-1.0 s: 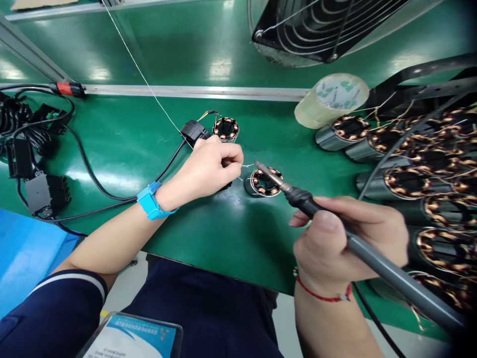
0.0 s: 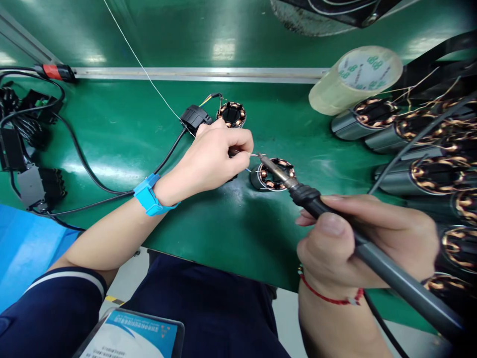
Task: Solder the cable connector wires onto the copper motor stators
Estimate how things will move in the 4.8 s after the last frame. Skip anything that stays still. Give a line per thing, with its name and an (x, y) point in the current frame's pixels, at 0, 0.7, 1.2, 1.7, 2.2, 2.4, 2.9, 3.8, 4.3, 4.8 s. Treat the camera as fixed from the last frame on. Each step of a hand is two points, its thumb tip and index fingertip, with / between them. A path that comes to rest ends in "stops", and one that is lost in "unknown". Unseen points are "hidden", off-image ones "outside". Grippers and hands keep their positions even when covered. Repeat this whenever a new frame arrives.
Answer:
soldering iron: (358, 244) (367, 240) (341, 184) (303, 172) (301, 176) (308, 177) (306, 177) (350, 261) (339, 261) (342, 257)
black cable with end cap and red connector: (230, 177) (230, 177) (229, 176) (227, 179) (223, 186) (222, 189) (222, 186) (226, 185) stops
thin silver solder wire: (148, 77) (147, 76) (138, 66) (132, 63) (133, 51) (129, 49) (126, 58) (146, 79) (151, 86) (151, 85)
left hand: (242, 153)/(241, 165) (243, 153)/(242, 165) (240, 153)/(245, 163) (237, 154)/(246, 156) (251, 161)/(245, 167) (255, 169)/(246, 176) (242, 167)/(240, 176) (244, 163)/(243, 174) stops
right hand: (313, 210)/(319, 194) (315, 205)/(338, 180) (290, 172)/(302, 130) (256, 178)/(280, 137) (255, 173)/(280, 135) (256, 174)/(287, 135) (262, 177)/(278, 137) (302, 228)/(314, 218) (290, 223)/(300, 213) (288, 217)/(314, 200)

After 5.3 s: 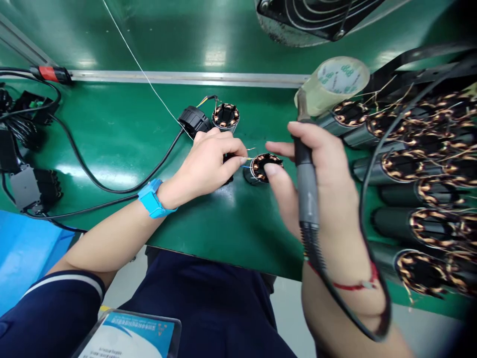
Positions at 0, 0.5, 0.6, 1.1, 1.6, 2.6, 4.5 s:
soldering iron: (306, 174) (280, 175) (275, 178) (300, 180) (304, 183) (296, 182) (336, 244)
black cable with end cap and red connector: (226, 179) (227, 181) (226, 182) (223, 189) (220, 187) (225, 186) hidden
thin silver solder wire: (145, 77) (145, 75) (145, 74) (139, 75) (151, 68) (142, 76) (156, 90)
left hand: (241, 156)/(244, 165) (244, 159)/(245, 167) (242, 157)/(247, 166) (245, 172)/(243, 178) (247, 165)/(242, 169) (239, 163)/(243, 171) (252, 164)/(248, 173)
right hand: (268, 169)/(286, 128) (251, 175)/(261, 143) (248, 175)/(256, 144) (253, 176)/(281, 137) (256, 172)/(283, 137) (256, 180)/(275, 140) (289, 215)/(324, 199)

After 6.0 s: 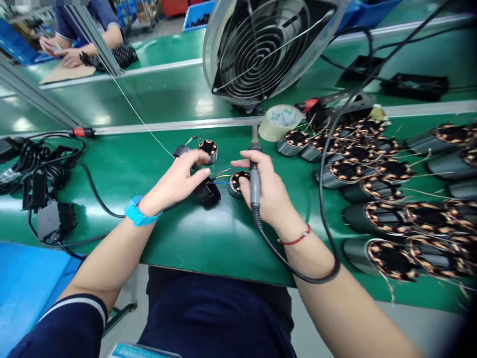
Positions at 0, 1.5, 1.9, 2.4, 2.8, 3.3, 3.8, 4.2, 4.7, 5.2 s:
soldering iron: (254, 174) (263, 179) (258, 181) (259, 182) (261, 181) (272, 181) (237, 195) (238, 196) (269, 180) (259, 184)
copper-wound motor stator: (238, 184) (245, 189) (244, 191) (243, 188) (244, 188) (248, 188) (247, 189) (245, 189) stops
black cable with end cap and red connector: (207, 194) (213, 197) (215, 199) (211, 199) (217, 200) (212, 199) (209, 194) (210, 196) (207, 195) (216, 202)
left hand: (211, 173)/(213, 160) (228, 174)/(229, 188) (235, 180)/(230, 186) (229, 183)/(222, 189) (237, 182)/(229, 186) (218, 194)/(225, 187) (220, 215)/(222, 184) (221, 221)/(224, 188) (222, 192)/(223, 183) (234, 184)/(231, 192)
right hand: (242, 181)/(240, 156) (246, 179)/(242, 159) (243, 177)/(240, 156) (245, 182)/(240, 160) (248, 181)/(242, 159) (254, 178)/(252, 153) (225, 194)/(219, 177) (225, 194)/(220, 179) (248, 188)/(247, 161) (241, 189)/(240, 163)

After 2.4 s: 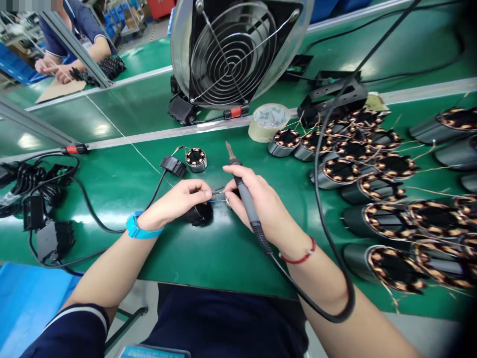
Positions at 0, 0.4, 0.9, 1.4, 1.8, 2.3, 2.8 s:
soldering iron: (244, 193) (246, 191) (256, 191) (222, 207) (221, 210) (253, 191) (244, 194)
left hand: (215, 195)/(210, 200) (223, 193)/(218, 196) (205, 206)/(213, 197) (207, 230)/(210, 195) (205, 238)/(210, 200) (209, 205)/(211, 193) (221, 194)/(219, 203)
right hand: (232, 192)/(223, 171) (234, 191)/(225, 170) (239, 189)/(233, 164) (212, 206)/(203, 191) (210, 208)/(200, 194) (235, 198)/(229, 173) (228, 200)/(222, 175)

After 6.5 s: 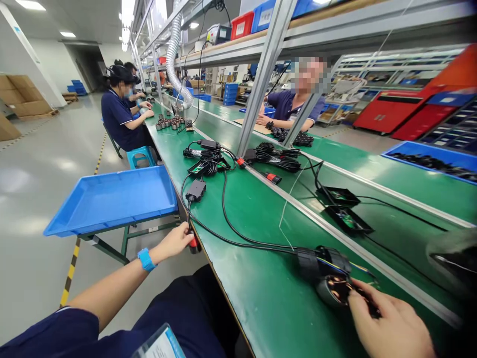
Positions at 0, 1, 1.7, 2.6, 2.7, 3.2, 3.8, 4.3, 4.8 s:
copper-wound motor stator: (337, 291) (338, 293) (343, 296) (343, 294) (340, 291) (340, 292) (341, 292) (347, 298) (344, 296)
black cable with end cap and red connector: (241, 162) (241, 162) (242, 161) (241, 156) (243, 145) (256, 214) (249, 214) (264, 206) (265, 205)
left hand: (192, 234)/(190, 233) (240, 196)/(241, 197) (233, 168)/(234, 157) (234, 160)/(231, 156) (233, 149)/(230, 149) (234, 223)/(249, 210) (233, 209)/(235, 208) (251, 202)/(250, 203) (251, 203)/(251, 203)
right hand: (351, 290)/(348, 281) (356, 292)/(348, 283) (359, 293)/(350, 286) (360, 291)/(349, 284) (358, 291)/(348, 283) (358, 291)/(348, 282) (358, 293)/(348, 286) (330, 303)/(333, 292) (322, 293)/(332, 287)

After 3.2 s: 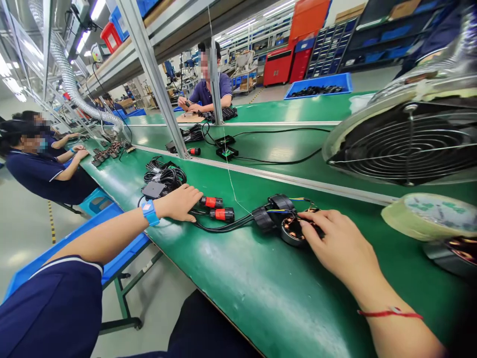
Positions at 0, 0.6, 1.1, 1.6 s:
black cable with end cap and red connector: (211, 202) (209, 205) (219, 189) (221, 187)
left hand: (195, 223)/(203, 203) (192, 209)/(194, 207) (205, 193)/(206, 193) (206, 193)/(208, 192)
right hand: (303, 221)/(298, 217) (303, 224)/(297, 221) (292, 245)/(291, 233) (284, 240)/(289, 229)

